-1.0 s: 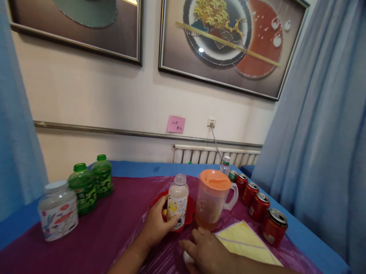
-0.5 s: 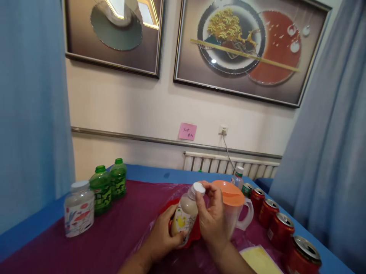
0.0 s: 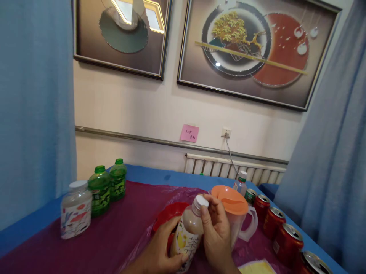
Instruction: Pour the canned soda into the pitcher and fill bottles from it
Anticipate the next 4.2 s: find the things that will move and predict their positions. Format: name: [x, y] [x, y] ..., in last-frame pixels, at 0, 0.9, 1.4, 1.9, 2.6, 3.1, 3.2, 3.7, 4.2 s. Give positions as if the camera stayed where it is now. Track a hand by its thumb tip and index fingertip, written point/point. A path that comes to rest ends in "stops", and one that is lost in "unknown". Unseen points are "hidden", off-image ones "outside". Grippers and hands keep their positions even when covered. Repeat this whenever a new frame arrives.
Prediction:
clear bottle with yellow and white label: [188, 235] [189, 236] [190, 241] [192, 243] [191, 241] [191, 242] [192, 242] stops
white bottle cap: [201, 202] [203, 207] [205, 209] [207, 211] [205, 209] [207, 210] [207, 209] [212, 206] [208, 211]
left hand: [184, 258]/[186, 217] [188, 263]/[192, 219] [187, 268]/[190, 220] [189, 271]/[194, 224] [189, 270]/[192, 221] [188, 270]/[193, 221] [188, 271]/[192, 222] outside/[192, 223] outside/[192, 222]
right hand: [203, 207]/[204, 199] [201, 214]/[203, 201] unknown

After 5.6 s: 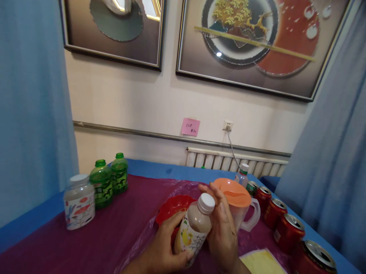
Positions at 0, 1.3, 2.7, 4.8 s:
clear bottle with yellow and white label: [193, 231] [192, 233] [252, 183] [247, 189]
white bottle cap: [206, 202] [206, 201] [259, 166] [249, 176]
right hand: [220, 203]/[212, 188] [207, 205]/[207, 191] [251, 166]/[262, 167] outside

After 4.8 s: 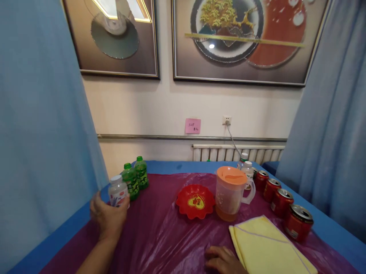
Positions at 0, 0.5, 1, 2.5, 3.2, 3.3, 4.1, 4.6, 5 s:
clear bottle with red and white label: [119, 194] [148, 187] [175, 181] [194, 188] [193, 190] [194, 190] stops
white bottle cap: [116, 179] [151, 176] [184, 174] [218, 201] [219, 230] [219, 230] [219, 230] hidden hidden
clear pitcher with orange lid: [229, 194] [229, 194] [229, 194] [229, 194] [229, 194] [229, 194] [229, 173] [222, 166] [218, 165]

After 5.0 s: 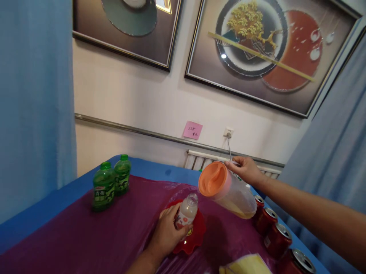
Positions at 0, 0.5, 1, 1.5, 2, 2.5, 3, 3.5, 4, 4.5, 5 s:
right hand: [224, 163]/[239, 169] [221, 165]/[234, 170] stops

